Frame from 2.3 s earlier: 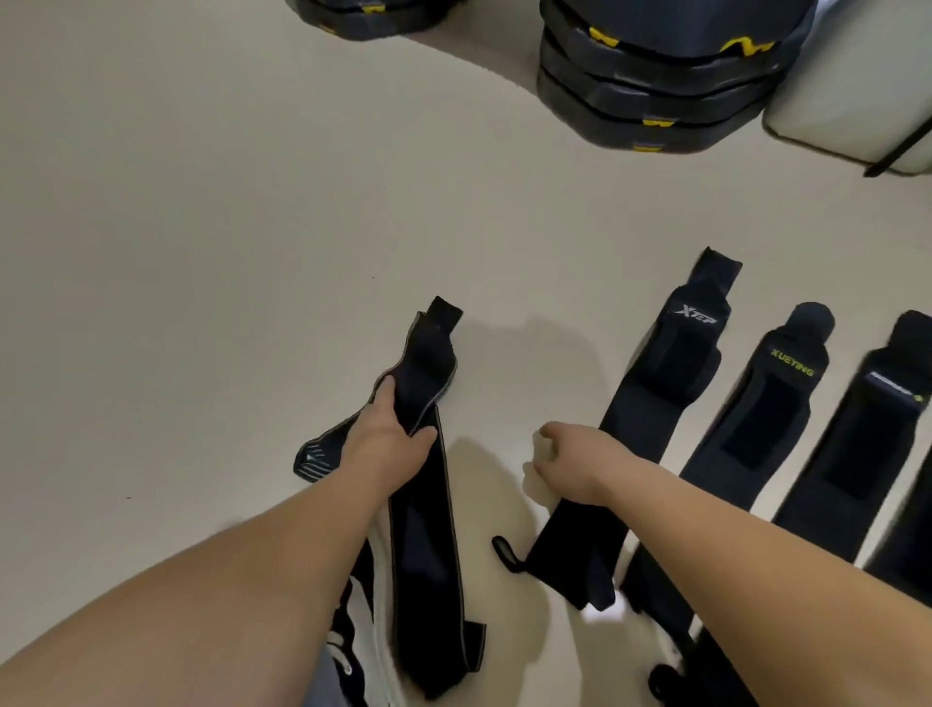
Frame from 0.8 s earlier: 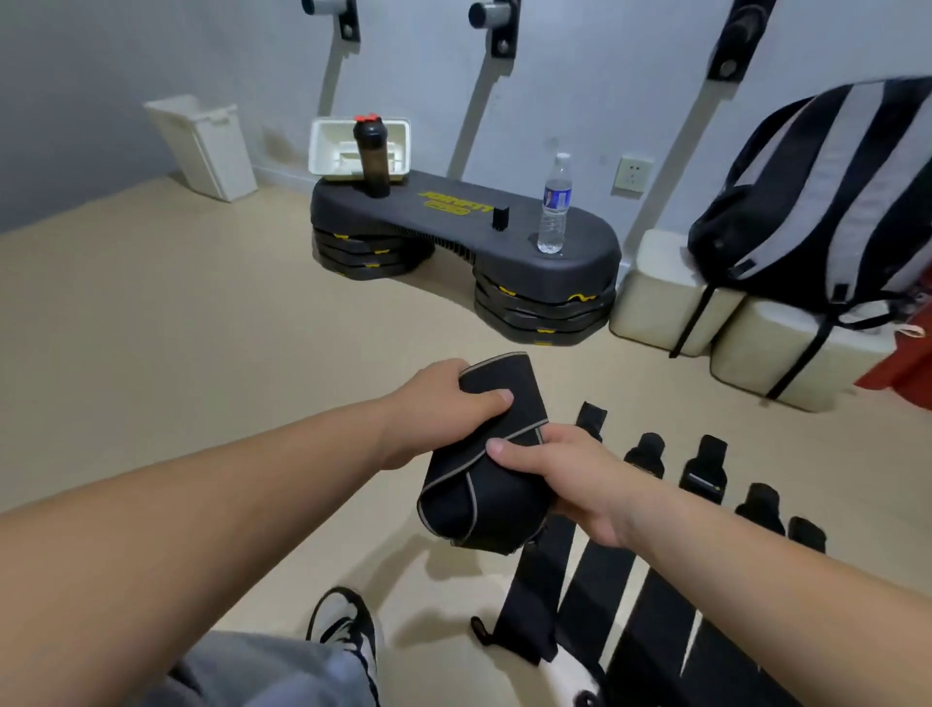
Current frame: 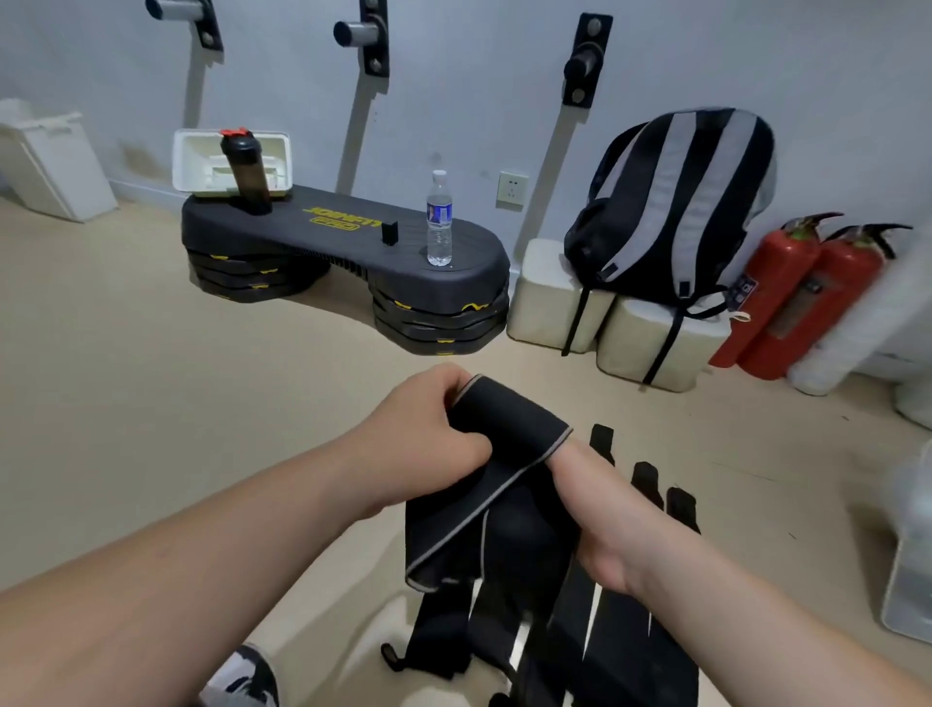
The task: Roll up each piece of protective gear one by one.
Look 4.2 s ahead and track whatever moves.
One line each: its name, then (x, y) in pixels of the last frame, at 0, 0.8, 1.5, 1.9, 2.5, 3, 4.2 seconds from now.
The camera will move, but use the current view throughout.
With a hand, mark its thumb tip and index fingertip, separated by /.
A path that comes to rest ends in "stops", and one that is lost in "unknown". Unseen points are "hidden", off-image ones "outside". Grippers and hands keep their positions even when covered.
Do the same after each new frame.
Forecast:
black wrap with grey trim: (492, 481) (495, 455) (477, 483) (453, 462) (470, 478) (479, 468) (491, 462)
left hand: (472, 439)/(490, 409) (451, 385)/(450, 409) (504, 400)/(514, 425) (461, 404)/(479, 411) (392, 402)/(406, 413) (460, 410)/(467, 427) (495, 406)/(511, 355)
right hand: (497, 419)/(475, 444) (506, 411)/(480, 430) (495, 396)/(473, 394) (487, 420)/(491, 427) (498, 418)/(484, 401) (497, 408)/(501, 390) (520, 374)/(499, 389)

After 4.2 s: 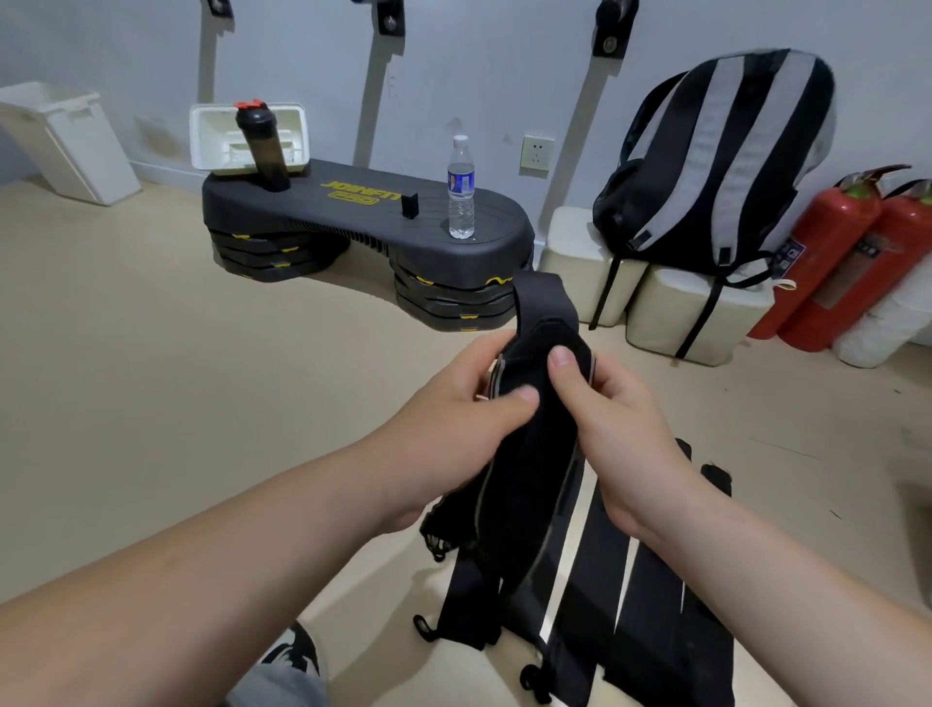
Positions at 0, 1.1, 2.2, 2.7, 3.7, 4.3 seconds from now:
black wrap with grey trim: (527, 445) (666, 462) (587, 436) (597, 430) (585, 448) (603, 454)
left hand: (531, 387)/(549, 332) (675, 377)/(680, 392) (564, 391)/(563, 418) (558, 403)/(552, 412) (559, 384)/(592, 375) (587, 399)/(600, 387)
right hand: (557, 352)/(534, 368) (679, 416)/(655, 413) (591, 390)/(563, 394) (605, 391)/(622, 374) (606, 394)/(591, 392) (612, 387)/(607, 373)

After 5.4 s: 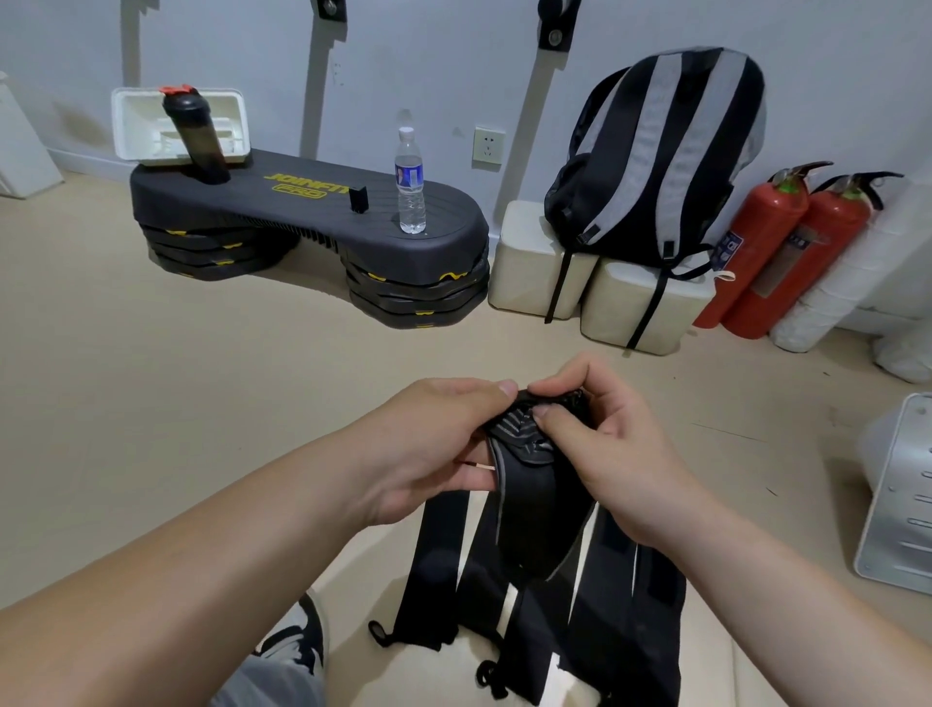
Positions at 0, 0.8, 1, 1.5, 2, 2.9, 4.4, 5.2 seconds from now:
black wrap with grey trim: (536, 474) (529, 468) (534, 463) (512, 458) (531, 452) (522, 441) (542, 450) (526, 443)
left hand: (513, 393)/(534, 412) (511, 398)/(527, 385) (520, 377)/(524, 387) (515, 379)/(522, 390) (522, 364)/(531, 389) (518, 347)/(531, 383) (556, 386)/(540, 363) (534, 374)/(522, 384)
right hand: (537, 408)/(539, 403) (546, 397)/(522, 374) (548, 394)/(533, 376) (535, 398)/(520, 373) (524, 406)/(532, 373) (536, 405)/(532, 370) (559, 350)/(513, 364) (562, 354)/(490, 382)

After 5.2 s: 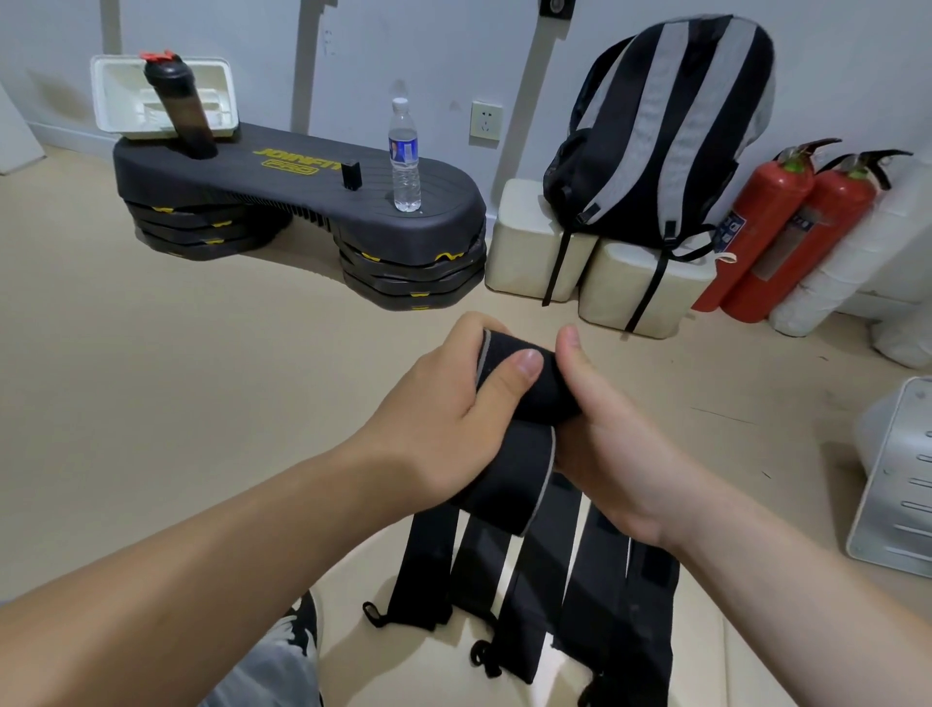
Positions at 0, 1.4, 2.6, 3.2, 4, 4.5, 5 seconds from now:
black wrap with grey trim: (521, 423) (528, 403) (538, 390) (547, 385) (514, 378) (504, 379) (506, 387)
left hand: (530, 350)/(518, 361) (526, 364)/(529, 358) (530, 418)/(540, 410) (530, 393)/(512, 441) (509, 347)/(509, 342) (494, 313)/(507, 366) (520, 376)/(515, 341)
right hand: (560, 329)/(484, 360) (537, 344)/(485, 371) (579, 323)/(521, 360) (552, 341)/(542, 344) (544, 320)/(481, 365) (511, 394)/(497, 344) (524, 353)/(475, 396)

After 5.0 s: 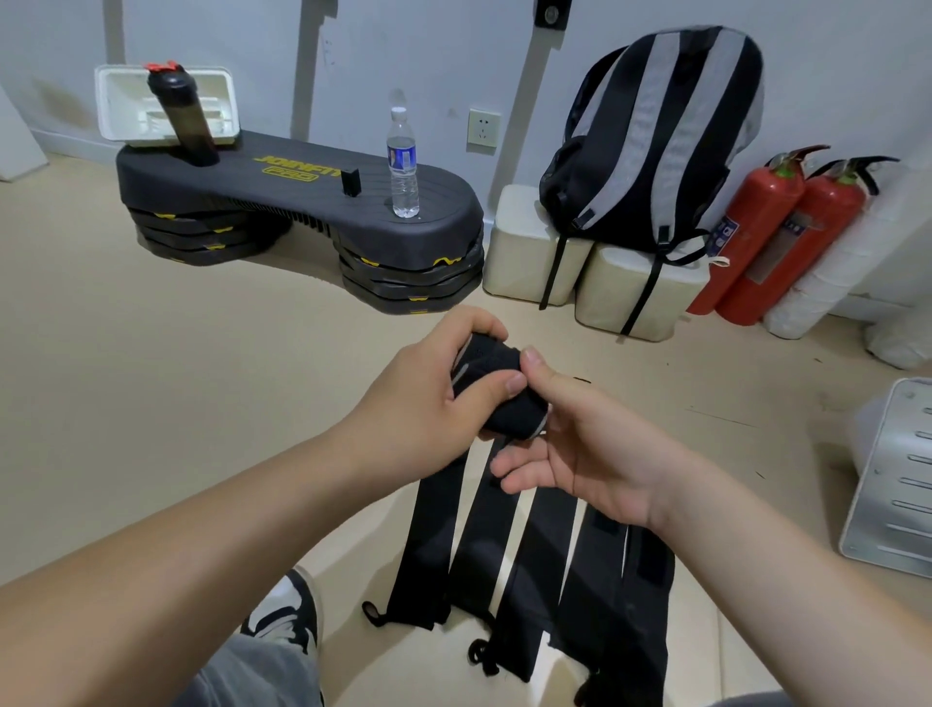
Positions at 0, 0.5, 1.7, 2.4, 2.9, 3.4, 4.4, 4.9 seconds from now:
black wrap with grey trim: (499, 388) (494, 437) (347, 499) (344, 506) stops
black XTEP wrist wrap: (434, 518) (434, 518) (434, 518) (423, 480) (441, 475) (432, 473) (490, 394) (471, 386)
left hand: (512, 377)/(507, 344) (498, 474)/(497, 413) (340, 513)/(331, 495) (415, 567)/(399, 561) (444, 574)/(416, 562) (463, 492)/(451, 478) (480, 371)/(497, 382) (506, 353)/(456, 324)
right hand: (515, 355)/(470, 396) (513, 463)/(494, 405) (418, 535)/(415, 543) (456, 571)/(454, 559) (463, 565)/(459, 551) (459, 471)/(448, 491) (518, 374)/(513, 316) (516, 372)/(510, 331)

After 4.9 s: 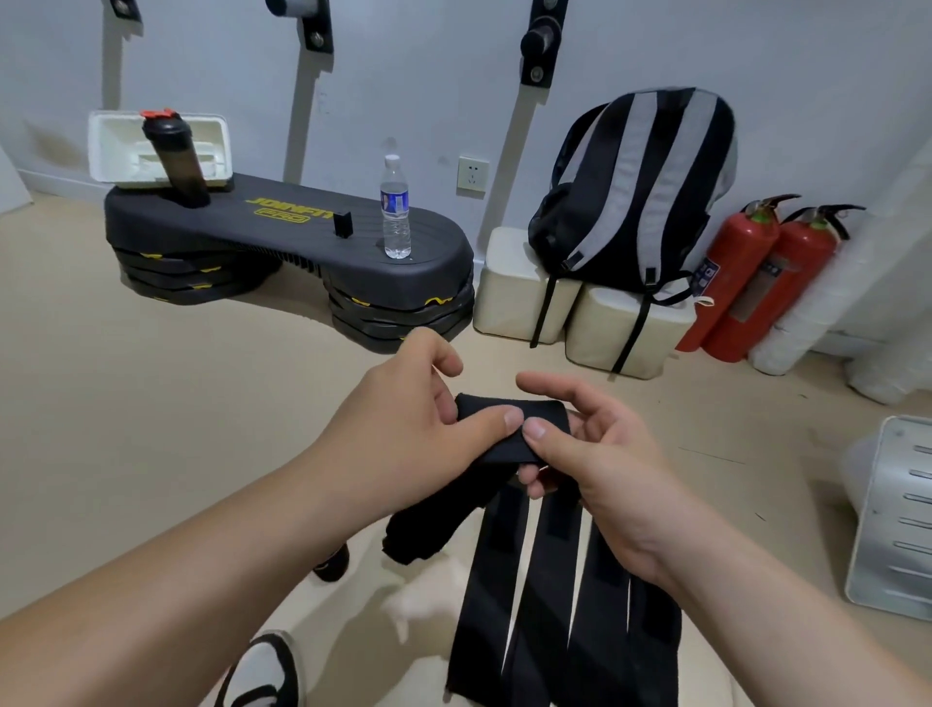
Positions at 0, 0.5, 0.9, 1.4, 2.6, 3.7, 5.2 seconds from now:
black XTEP wrist wrap: (488, 455) (518, 488) (468, 447) (500, 499) (482, 518) (456, 517) (489, 511)
left hand: (515, 409)/(460, 377) (489, 436)/(497, 448) (463, 416)/(471, 434) (486, 434)/(476, 431) (480, 427)/(490, 438) (465, 421)/(459, 432) (482, 416)/(503, 449)
right hand: (524, 426)/(516, 383) (522, 425)/(508, 400) (501, 431)/(502, 397) (501, 434)/(497, 425) (511, 420)/(493, 426) (526, 443)/(510, 428) (499, 457)/(500, 437)

